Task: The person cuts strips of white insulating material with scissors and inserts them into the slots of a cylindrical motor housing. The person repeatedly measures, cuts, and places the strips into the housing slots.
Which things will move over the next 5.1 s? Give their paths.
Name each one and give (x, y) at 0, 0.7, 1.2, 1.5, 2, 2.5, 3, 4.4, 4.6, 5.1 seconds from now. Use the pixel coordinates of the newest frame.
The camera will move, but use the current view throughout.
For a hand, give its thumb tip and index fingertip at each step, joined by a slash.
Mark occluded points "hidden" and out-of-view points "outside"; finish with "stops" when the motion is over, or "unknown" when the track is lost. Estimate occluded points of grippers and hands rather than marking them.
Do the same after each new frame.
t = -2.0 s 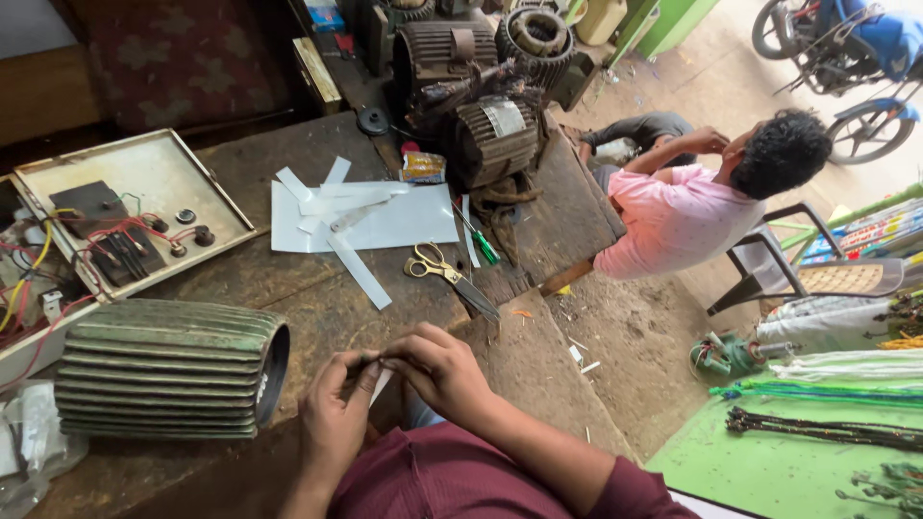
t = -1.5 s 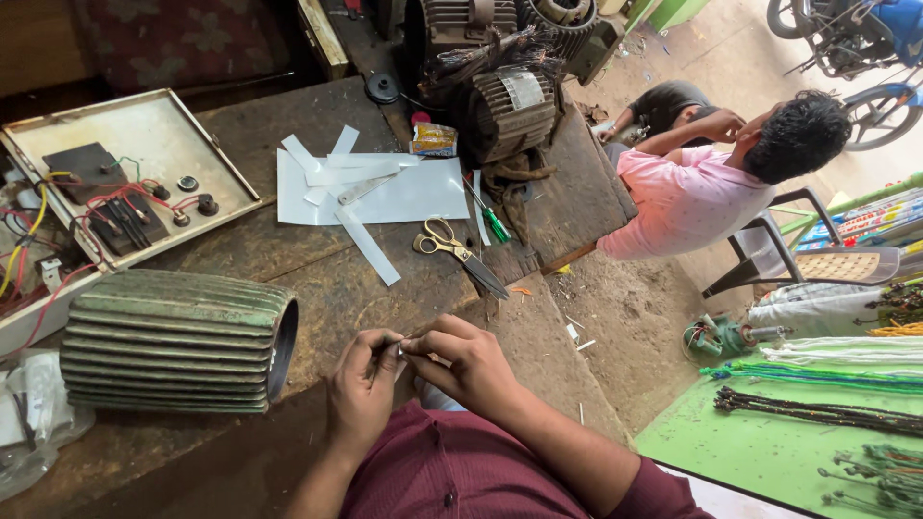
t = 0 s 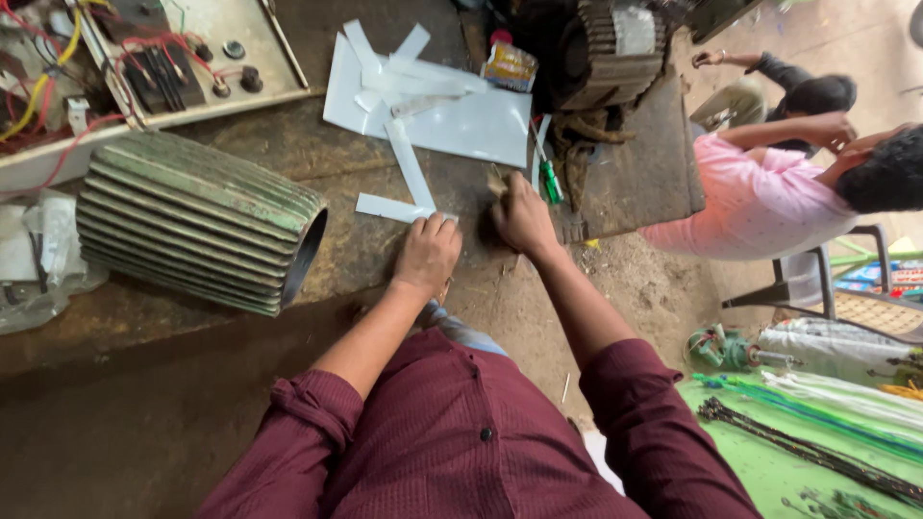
brass-handled scissors: (499, 187) (477, 210) (486, 202) (509, 261) (513, 234) (490, 215) (472, 215) (511, 204) stops
white insulating strip: (404, 211) (407, 207) (403, 205) (427, 223) (474, 258) (390, 221) (400, 214) (444, 232) (416, 246) (357, 301)
left hand: (461, 234)/(459, 226) (459, 245)/(459, 212) (461, 234)/(467, 223) (468, 238)/(481, 244) (470, 224)/(462, 216) (464, 223)/(460, 221) (455, 250)/(454, 219) (458, 287)/(444, 268) (403, 261)/(398, 254) (336, 303)/(337, 297)
right hand: (490, 196)/(499, 169) (459, 208)/(464, 198) (467, 191)/(478, 187) (475, 210)/(472, 234) (478, 226)/(481, 217) (476, 210)/(486, 199) (454, 215)/(461, 202) (447, 203)/(433, 188) (431, 240)/(418, 229) (368, 310)/(354, 285)

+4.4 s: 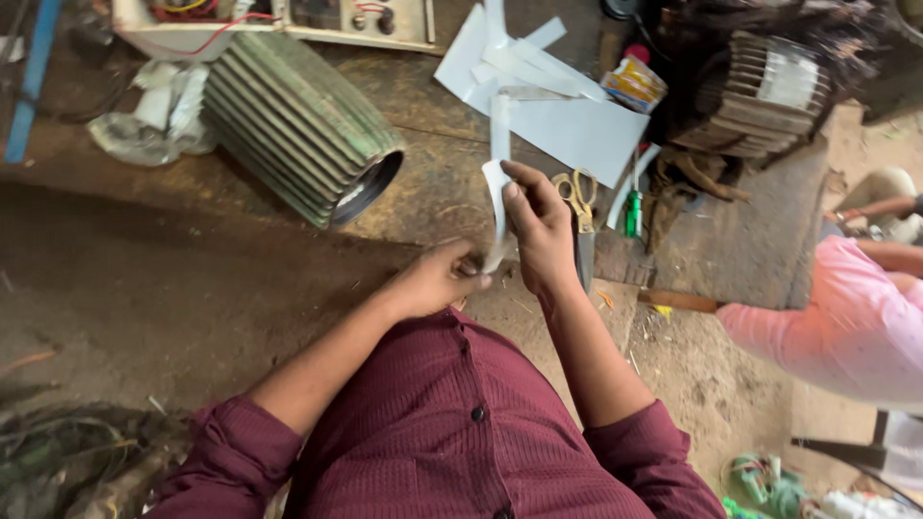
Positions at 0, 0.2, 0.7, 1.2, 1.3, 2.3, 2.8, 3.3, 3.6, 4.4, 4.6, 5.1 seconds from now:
green ribbed motor housing: (301, 128) (301, 128) (301, 128) (301, 128) (301, 128) (301, 128) (301, 128) (301, 128) (296, 133) (346, 134) (346, 131) (363, 138)
white insulating strip: (498, 216) (463, 217) (393, 248) hidden hidden (378, 199) hidden hidden hidden hidden hidden hidden
left hand: (491, 275)/(486, 253) (446, 227)/(446, 220) (374, 243)/(377, 239) (298, 251)/(302, 245) (296, 254)/(300, 247) (293, 248)/(298, 245) (274, 219)/(281, 213) (240, 144)/(189, 109) (237, 134)/(200, 89) (234, 184)/(236, 165) (253, 178)/(250, 160) (260, 169)/(263, 158)
right hand: (510, 187)/(503, 169) (479, 215)/(471, 200) (397, 260)/(394, 231) (377, 199)/(380, 189) (376, 195)/(382, 186) (379, 213)/(386, 205) (374, 208)/(379, 199) (371, 209)/(374, 200) (371, 207)/(376, 197) (419, 136)/(419, 130) (401, 122)/(399, 119) (405, 163)/(409, 145)

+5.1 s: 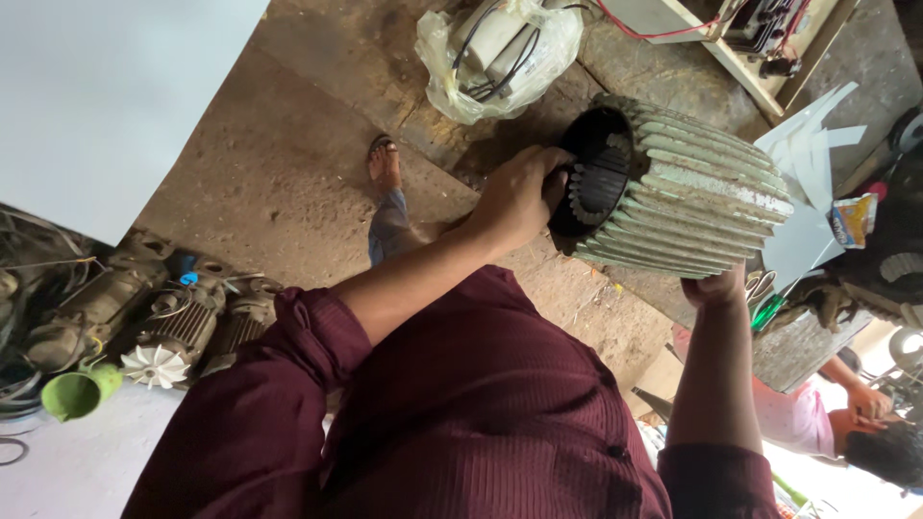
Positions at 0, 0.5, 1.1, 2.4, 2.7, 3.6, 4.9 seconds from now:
green ribbed motor housing: (668, 187) (663, 191) (665, 194) (709, 260) stops
white insulating strip: hidden hidden hidden (820, 226) (743, 243) (518, 294) (515, 293)
left hand: (562, 175)/(567, 161) (574, 168)/(565, 156) (637, 140)/(619, 90) (645, 324)/(647, 300) (670, 330)/(686, 307) (520, 307)/(505, 293) (518, 306)/(505, 286)
right hand: (690, 236)/(685, 203) (714, 210)/(699, 194) (710, 271)/(728, 259) (812, 230)/(820, 229) (695, 333)/(696, 323) (638, 230)/(628, 228) (631, 223)/(618, 236)

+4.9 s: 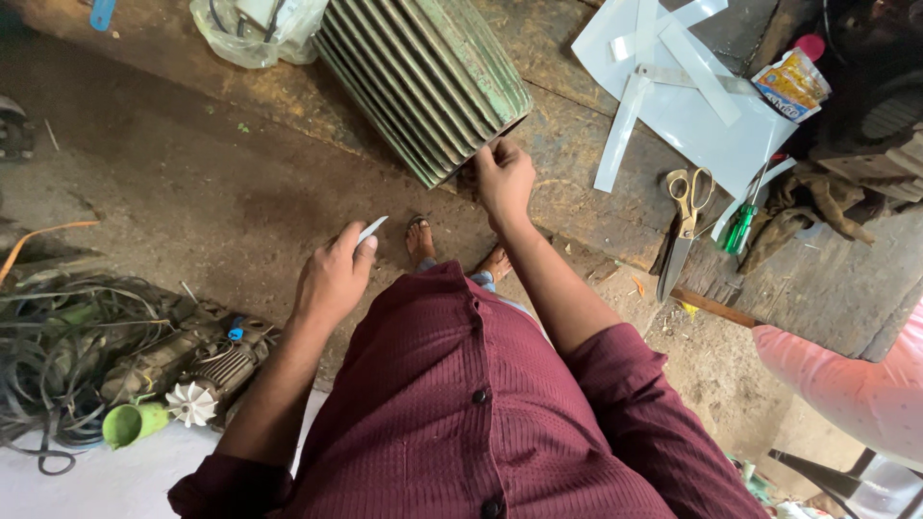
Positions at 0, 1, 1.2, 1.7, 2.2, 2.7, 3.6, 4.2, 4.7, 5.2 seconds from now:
white insulating strip: (371, 229) (399, 237) (398, 241) (397, 245) (398, 250) (397, 250) (405, 249) (433, 236) (549, 257) (571, 295)
left hand: (371, 239)/(363, 225) (400, 247)/(391, 230) (400, 251)/(390, 235) (399, 255)/(388, 239) (401, 258)/(391, 242) (399, 259)/(389, 245) (409, 257)/(400, 241) (434, 245)/(427, 229) (535, 252)/(540, 232) (566, 260)/(568, 247)
right hand: (479, 138)/(478, 159) (476, 138)/(472, 141) (478, 138)/(464, 147) (473, 136)/(470, 149) (482, 139)/(480, 144) (481, 138)/(485, 152) (472, 137)/(469, 150) (485, 145)/(493, 151) (562, 263)/(568, 252) (601, 307)/(612, 289)

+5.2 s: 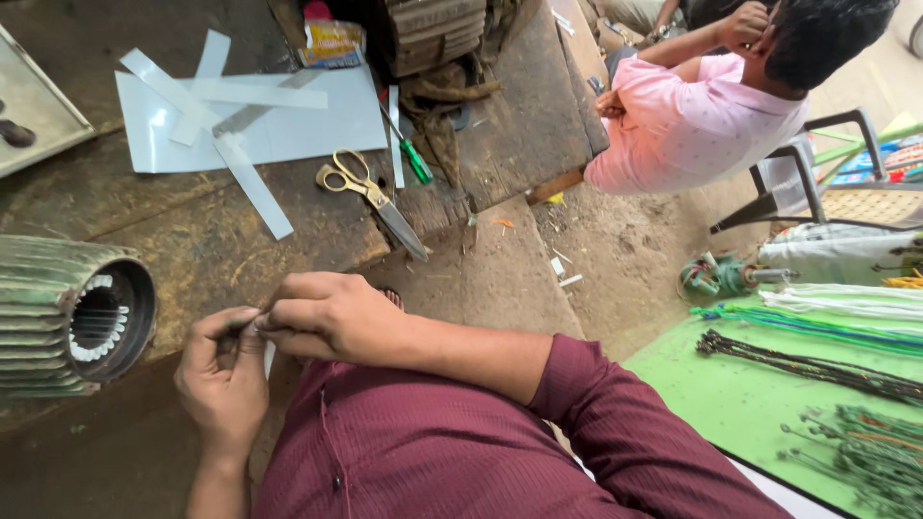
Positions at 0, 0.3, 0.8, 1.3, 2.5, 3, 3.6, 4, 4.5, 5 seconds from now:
brass-handled scissors: (372, 199) (372, 199) (372, 199) (372, 199) (372, 199) (372, 199) (372, 199) (372, 199) (343, 215) (342, 211)
white insulating strip: (268, 350) (278, 332) (291, 354) (315, 359) (208, 413) (223, 390) (254, 358) (303, 214) (253, 240) (256, 238)
left hand: (257, 322)/(247, 313) (259, 304)/(251, 295) (264, 302)/(251, 284) (298, 306)/(289, 299) (208, 343)/(207, 333) (214, 335)/(212, 319) (251, 304)/(248, 292) (293, 210)/(293, 208) (316, 254)/(309, 222) (323, 258)/(314, 225)
right hand: (276, 343)/(271, 323) (290, 325)/(281, 305) (298, 300)/(291, 278) (324, 310)/(329, 293) (224, 386)/(221, 358) (236, 338)/(244, 324) (278, 307)/(276, 293) (317, 216)/(331, 200) (333, 218)/(342, 206) (313, 213)/(320, 204)

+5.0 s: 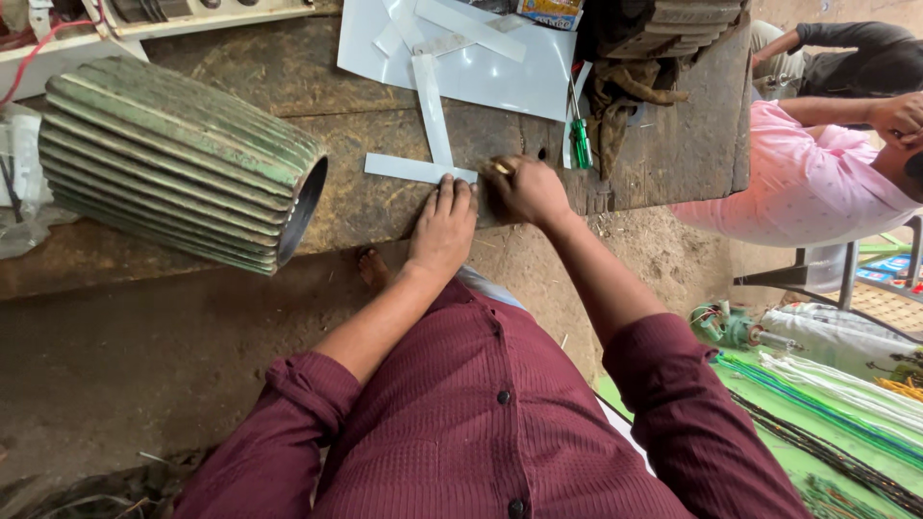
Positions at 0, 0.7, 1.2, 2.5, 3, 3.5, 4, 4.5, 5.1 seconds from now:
brass-handled scissors: (500, 170) (488, 188) (523, 157) (492, 173) (497, 168) (513, 152) (503, 143) (499, 169) (494, 165)
white insulating strip: (418, 170) (420, 178) (407, 204) (456, 178) (466, 167) (430, 133) (424, 141) (425, 141) (464, 179)
left hand: (473, 210)/(475, 177) (469, 212)/(475, 186) (465, 179)/(478, 150) (467, 174)/(464, 155) (476, 162)/(484, 146) (476, 167)/(487, 143) (474, 180)/(481, 152) (475, 180)/(481, 157) (486, 236)/(507, 230)
right hand: (479, 165)/(482, 156) (487, 190)/(483, 178) (503, 141)/(510, 151) (472, 172)/(486, 167) (480, 161)/(496, 152) (499, 148)/(515, 143) (485, 142)/(493, 129) (498, 153)/(494, 146) (470, 175)/(459, 185)

